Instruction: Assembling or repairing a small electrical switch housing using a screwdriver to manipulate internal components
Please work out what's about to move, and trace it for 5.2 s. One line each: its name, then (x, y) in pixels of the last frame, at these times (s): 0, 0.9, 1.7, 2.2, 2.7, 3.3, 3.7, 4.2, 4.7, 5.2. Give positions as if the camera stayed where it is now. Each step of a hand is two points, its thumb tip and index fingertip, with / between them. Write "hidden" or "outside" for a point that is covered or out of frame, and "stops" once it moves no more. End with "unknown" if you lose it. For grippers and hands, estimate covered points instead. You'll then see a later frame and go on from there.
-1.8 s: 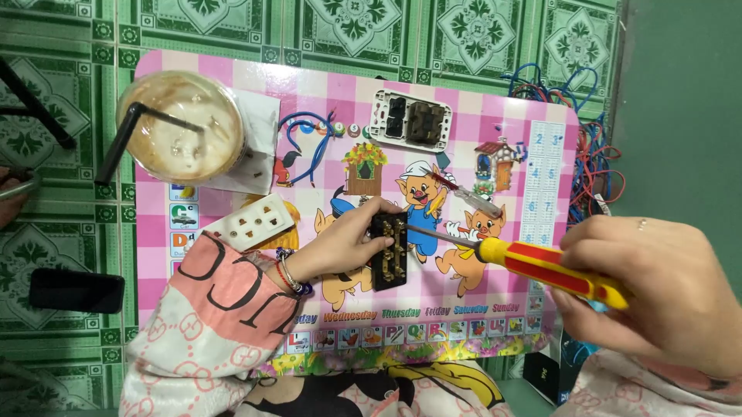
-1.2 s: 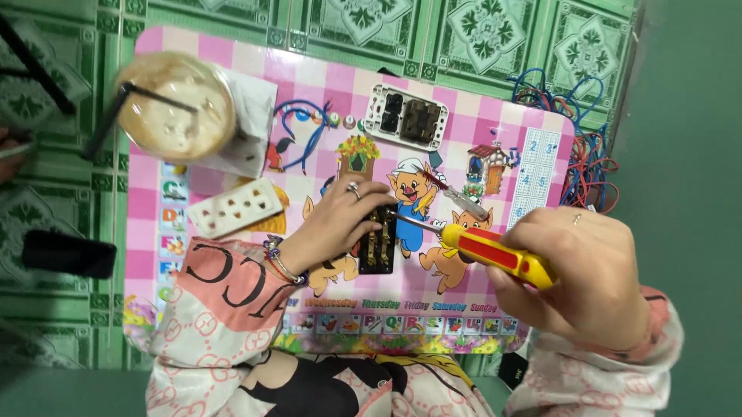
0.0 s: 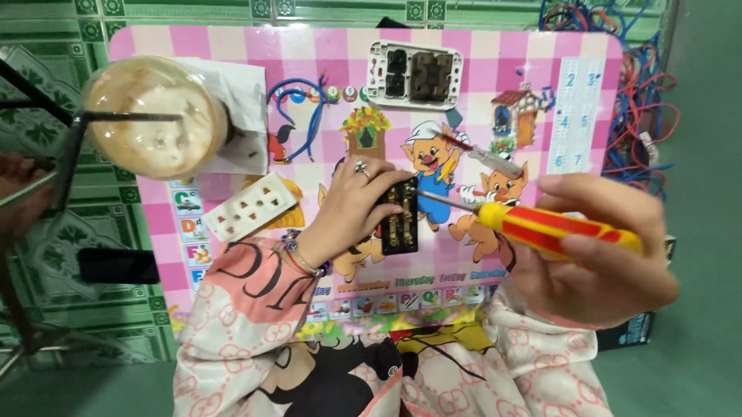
yellow and red screwdriver: (516, 222) (522, 240) (551, 266) (653, 319) (562, 266) (515, 241) (514, 258) (503, 257) stops
black socket base with brass contacts: (399, 217) (401, 214) (399, 225) (402, 230) stops
left hand: (399, 208)/(409, 173) (402, 207)/(412, 182) (410, 198)/(408, 191) (389, 179)/(392, 169) (381, 199)/(391, 187) (382, 205)/(392, 196) stops
right hand: (518, 222)/(587, 244) (524, 266)/(588, 280) (569, 290)/(631, 288) (731, 363)/(725, 358) (607, 270)/(693, 275) (522, 247)/(572, 242) (528, 268)/(598, 270) (514, 266)/(579, 269) (520, 267)/(573, 268) (514, 272)/(561, 271)

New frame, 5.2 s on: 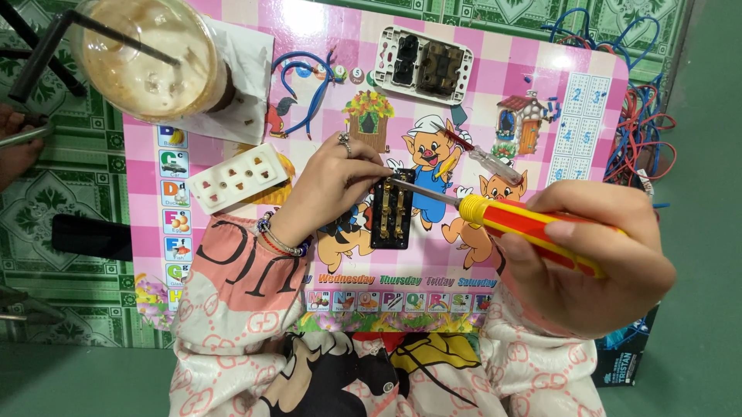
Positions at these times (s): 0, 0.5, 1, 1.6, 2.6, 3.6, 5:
yellow and red screwdriver: (493, 214) (442, 222) (505, 194) (458, 218) (437, 213) (454, 217) (450, 219)
left hand: (373, 181)/(388, 173) (394, 192)/(405, 185) (398, 186)/(401, 180) (398, 190)/(401, 181) (402, 196)/(408, 187) (400, 195)/(412, 189) (380, 240)/(392, 154)
right hand: (502, 237)/(554, 232) (413, 251)/(420, 239) (423, 240)/(448, 205) (426, 225)/(439, 191) (419, 249)/(425, 241) (444, 219)/(442, 214) (450, 212)/(469, 228)

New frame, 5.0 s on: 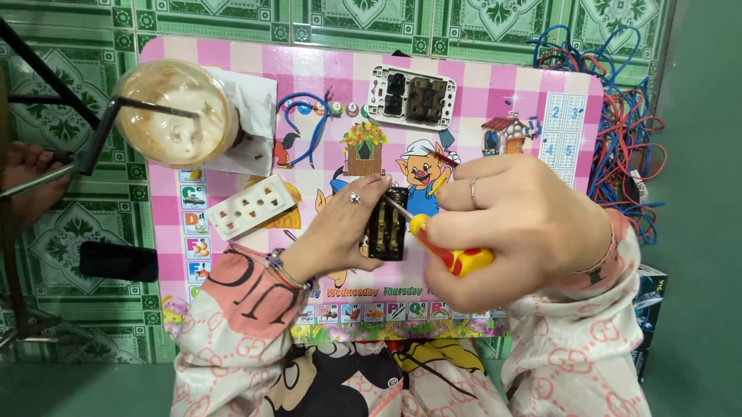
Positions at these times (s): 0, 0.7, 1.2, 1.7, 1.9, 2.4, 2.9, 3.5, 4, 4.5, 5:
yellow and red screwdriver: (435, 241) (439, 187) (436, 201) (417, 203) (426, 210) (448, 155) (422, 214) (438, 199) (438, 213) (417, 227) (415, 232)
left hand: (383, 257)/(390, 179) (374, 257)/(385, 175) (373, 258)/(386, 176) (371, 255)/(382, 173) (368, 257)/(383, 175) (371, 254)/(383, 171) (369, 258)/(385, 176) (370, 259)/(385, 175) (384, 240)/(392, 161) (397, 210)/(453, 194) (418, 254)/(427, 221)
right hand: (435, 235)/(450, 248) (444, 192)/(462, 179) (439, 209)/(454, 202) (426, 188)/(456, 190) (437, 191)/(479, 222) (451, 146)/(481, 124) (441, 242)/(402, 226) (456, 231)/(443, 210) (442, 246)/(436, 227) (374, 227)/(382, 261) (410, 251)/(417, 200)

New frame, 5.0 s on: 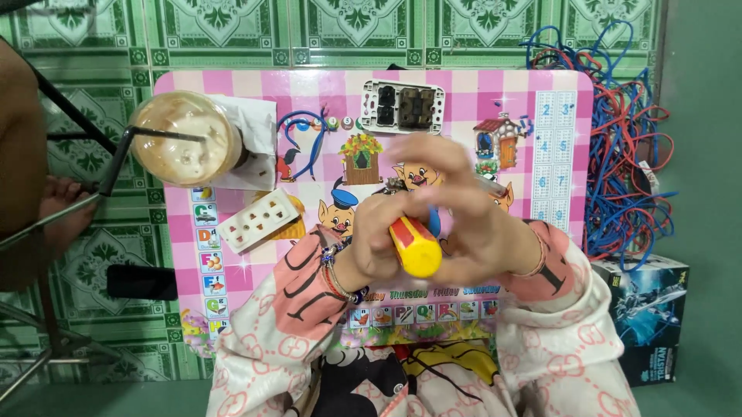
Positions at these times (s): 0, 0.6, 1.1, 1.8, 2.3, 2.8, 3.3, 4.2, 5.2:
yellow and red screwdriver: (410, 240) (420, 234) (401, 240) (393, 196) (400, 222) (400, 231) (395, 238) (387, 203) (413, 211)
black socket base with brass contacts: hidden hidden (424, 230) (403, 232) (405, 229) (396, 217) (395, 218) (395, 220) (402, 239)
left hand: (413, 261)/(423, 228) (395, 261)/(438, 219) (421, 231)/(418, 209) (434, 199)/(417, 188) (402, 249)/(442, 213) (401, 259)/(398, 216) (432, 268)/(420, 256) (391, 238)/(406, 217) (435, 226)/(447, 219)
right hand: (402, 260)/(402, 211) (414, 253)/(392, 197) (408, 251)/(390, 189) stops

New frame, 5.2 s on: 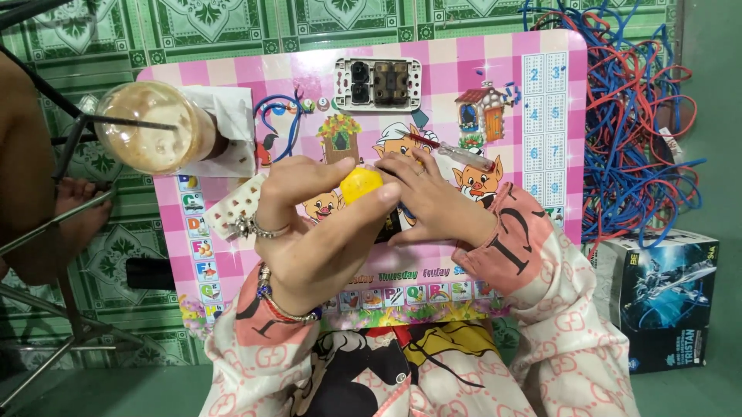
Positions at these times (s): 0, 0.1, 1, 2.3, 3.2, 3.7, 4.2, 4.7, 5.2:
yellow and red screwdriver: (362, 186) (362, 187) (382, 197) (411, 190) (401, 203) (390, 203) (332, 211) (348, 209) (346, 195)
black socket base with brass contacts: (390, 222) (391, 224) (375, 209) (377, 207) (379, 208) (378, 209) (360, 229) (371, 208) (366, 223)
left hand: (391, 202)/(391, 192) (392, 211)/(389, 191) (376, 245)/(363, 167) (372, 243)/(362, 165) (373, 245)/(365, 170) (372, 246)/(365, 170) (371, 208)/(382, 185) (373, 197)/(377, 188) (366, 195)/(375, 177)
right hand: (392, 248)/(375, 170) (390, 252)/(374, 164) (381, 241)/(362, 215) (450, 218)/(435, 196) (426, 226)/(423, 197) (422, 242)/(390, 221) (363, 239)/(315, 217) (344, 246)/(304, 228) (391, 232)/(349, 213)

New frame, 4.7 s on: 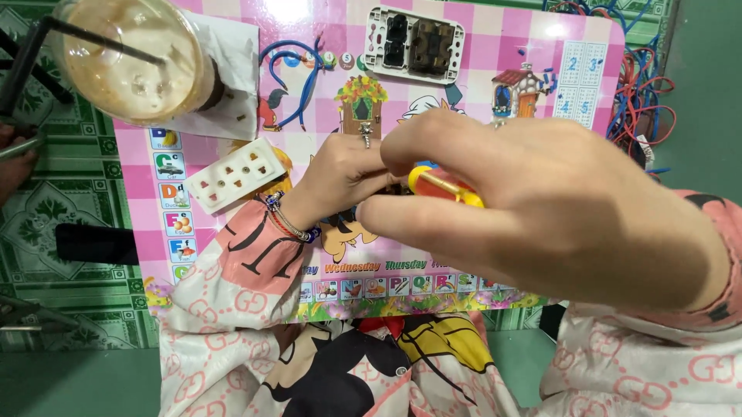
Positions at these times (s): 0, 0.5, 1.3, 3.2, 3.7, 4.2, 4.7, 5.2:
yellow and red screwdriver: (436, 184) (418, 168) hidden hidden (447, 141) (456, 130) (456, 146) (457, 155)
black socket base with brass contacts: (394, 189) (389, 204) (391, 215) (392, 196) stops
left hand: (397, 177)/(403, 167) (390, 174)/(407, 155) (370, 173)/(366, 177) (390, 164)/(397, 150) (393, 170)/(396, 152) (397, 169)/(387, 161) (390, 166)/(393, 155) (388, 163)/(392, 150)
right hand: (422, 227)/(381, 203) (464, 214)/(424, 190) (412, 204)/(460, 166) unknown

